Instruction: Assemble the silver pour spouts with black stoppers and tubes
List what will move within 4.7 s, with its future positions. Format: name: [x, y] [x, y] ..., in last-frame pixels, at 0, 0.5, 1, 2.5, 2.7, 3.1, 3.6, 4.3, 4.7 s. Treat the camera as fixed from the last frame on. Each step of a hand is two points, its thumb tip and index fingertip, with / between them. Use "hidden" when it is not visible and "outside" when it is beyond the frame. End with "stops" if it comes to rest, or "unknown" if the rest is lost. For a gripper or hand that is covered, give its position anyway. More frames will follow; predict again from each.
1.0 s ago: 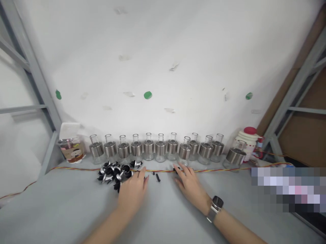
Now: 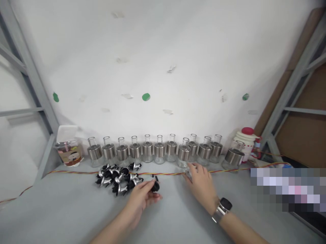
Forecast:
black ribbed stopper: [155, 187] [166, 207] [165, 206] [158, 196] [155, 189] [154, 183] [152, 185] [157, 183] [160, 188]
silver pour spout body: [188, 172] hidden hidden [164, 193] [170, 186] [169, 185] [171, 184] [167, 187] [167, 192]
short black tube: [156, 178] [156, 178] [156, 185] [147, 181] stops
tiny black cap: [153, 176] [153, 176] [152, 175] [144, 175] stops
left hand: [156, 181]/[157, 184] [170, 200]/[168, 203] [169, 199]/[166, 202] [161, 187]/[160, 189] [156, 180]/[158, 182] [155, 179]/[156, 176] [149, 174]/[157, 188] [161, 189]/[159, 179] [161, 188]/[164, 183]
right hand: [185, 174]/[185, 167] [161, 180]/[159, 176] [153, 176]/[154, 176] [169, 193]/[157, 183] [172, 189]/[167, 183] [169, 190]/[168, 182] [169, 188]/[169, 181] [169, 192]/[169, 196] [169, 196]/[168, 203]

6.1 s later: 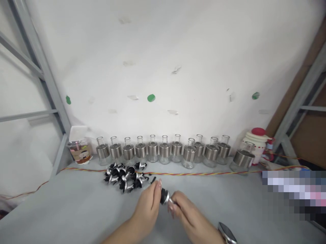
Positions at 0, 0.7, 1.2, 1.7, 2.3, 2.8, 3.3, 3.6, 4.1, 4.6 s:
black ribbed stopper: [163, 196] [166, 202] [168, 207] [169, 192] [175, 203] [175, 204] stops
silver pour spout body: [168, 198] [172, 203] [172, 207] [174, 194] hidden hidden hidden hidden hidden hidden
left hand: [161, 186]/[165, 197] [164, 194]/[167, 191] [166, 196]/[170, 207] [164, 182]/[171, 200] [173, 192]/[176, 199] [173, 194]/[175, 203] [173, 195]/[176, 204] [173, 193]/[176, 202] [172, 196]/[174, 205] [173, 197]/[176, 206]
right hand: [173, 202]/[174, 213] [176, 207]/[177, 218] [176, 210]/[177, 221] [175, 187]/[174, 204] [175, 193]/[165, 191] [174, 193]/[164, 185] [175, 195]/[166, 186] [176, 196]/[167, 186] [176, 196]/[166, 186] [176, 195]/[168, 194]

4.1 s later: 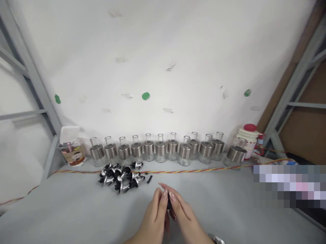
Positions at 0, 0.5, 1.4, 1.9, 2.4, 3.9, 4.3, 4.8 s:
black ribbed stopper: [169, 203] [170, 204] [169, 197] [169, 200] [168, 200] [171, 196] [170, 194] [170, 198]
left hand: [168, 194]/[170, 203] [169, 195]/[172, 204] [164, 188]/[170, 198] [166, 191]/[169, 202] [167, 189]/[170, 201] [166, 205]/[167, 211] [167, 205]/[166, 207] [168, 207]/[170, 211]
right hand: [171, 195]/[162, 185] [171, 193]/[164, 192] [174, 190]/[165, 192] [170, 193]/[165, 195] [171, 190]/[167, 199] [180, 200]/[174, 205] [176, 199]/[175, 202] [172, 198]/[176, 209]

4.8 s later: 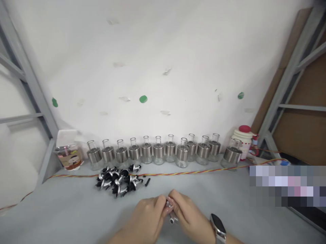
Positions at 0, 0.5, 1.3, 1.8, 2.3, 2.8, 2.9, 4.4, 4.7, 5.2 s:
black ribbed stopper: [168, 200] [167, 205] [167, 198] [166, 201] [170, 208] [164, 193] [163, 192] hidden hidden hidden
silver pour spout body: [171, 212] [173, 218] [171, 213] [168, 218] [170, 227] [164, 203] [163, 202] [166, 210] [162, 206] [164, 205]
tiny black cap: [144, 176] [144, 176] [144, 176] [144, 176] [144, 176] [144, 176] [144, 176] [149, 173] [162, 179] [162, 193]
left hand: [166, 209]/[167, 213] [170, 217]/[163, 216] [166, 208]/[165, 208] [165, 212]/[164, 212] [169, 219]/[165, 221] [167, 194]/[164, 205] [168, 195]/[164, 206] [169, 195]/[175, 208] [165, 191]/[164, 206] [165, 190]/[165, 203]
right hand: [170, 201]/[173, 212] [180, 208]/[173, 209] [176, 201]/[170, 197] [172, 212]/[172, 212] [175, 220]/[177, 226] [174, 203]/[171, 201] [176, 195]/[169, 192] [153, 173]/[150, 173] [167, 180]/[165, 179] [166, 191]/[166, 193]

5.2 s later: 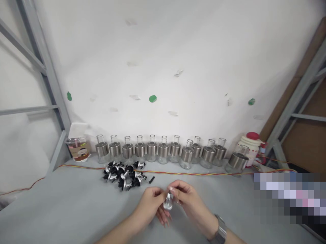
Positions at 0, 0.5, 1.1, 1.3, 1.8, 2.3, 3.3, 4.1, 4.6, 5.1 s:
silver pour spout body: [168, 202] [170, 203] [169, 204] [168, 204] [177, 241] [170, 202] hidden [163, 198] [166, 203] [170, 207]
short black tube: [151, 180] [151, 180] [151, 180] [151, 180] [151, 180] [160, 180] [179, 181] [173, 194] [174, 201] [176, 203]
left hand: [170, 187]/[169, 201] [171, 189]/[172, 203] [171, 190]/[173, 205] [171, 189]/[173, 205] [188, 243]/outside [171, 190]/[179, 197] unknown
right hand: [171, 189]/[171, 191] [170, 188]/[172, 193] [170, 189]/[174, 195] [170, 189]/[173, 196] [163, 178]/[162, 177] [159, 192]/[157, 189] [183, 178]/[181, 177] [174, 189]/[177, 196] [181, 198]/[189, 208] [180, 195]/[183, 207]

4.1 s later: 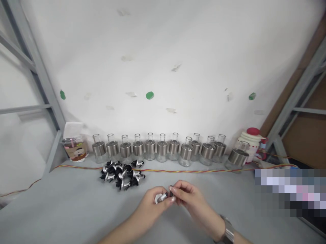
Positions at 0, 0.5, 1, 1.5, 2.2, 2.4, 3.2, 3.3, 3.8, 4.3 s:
silver pour spout body: [161, 198] [163, 203] [168, 207] [171, 206] [172, 218] [173, 222] [155, 209] [156, 208] [165, 192] [166, 191]
short black tube: [171, 193] [172, 201] [173, 202] [174, 204] [174, 203] [177, 199] [165, 198] [166, 196] [168, 191] [167, 182]
left hand: [175, 198]/[170, 203] [178, 208]/[172, 211] [176, 207]/[173, 208] [178, 210]/[173, 206] [178, 207]/[175, 218] [176, 202]/[177, 219] [168, 187]/[159, 206] [166, 184]/[162, 204] [169, 200]/[165, 176] [165, 198]/[168, 180]
right hand: [172, 188]/[175, 195] [179, 198]/[187, 207] [178, 194]/[181, 206] [180, 197]/[179, 207] [179, 197]/[179, 207] [179, 198]/[178, 205] [177, 200]/[169, 194] [173, 201]/[168, 193] [169, 188]/[166, 198] [169, 190]/[166, 185]

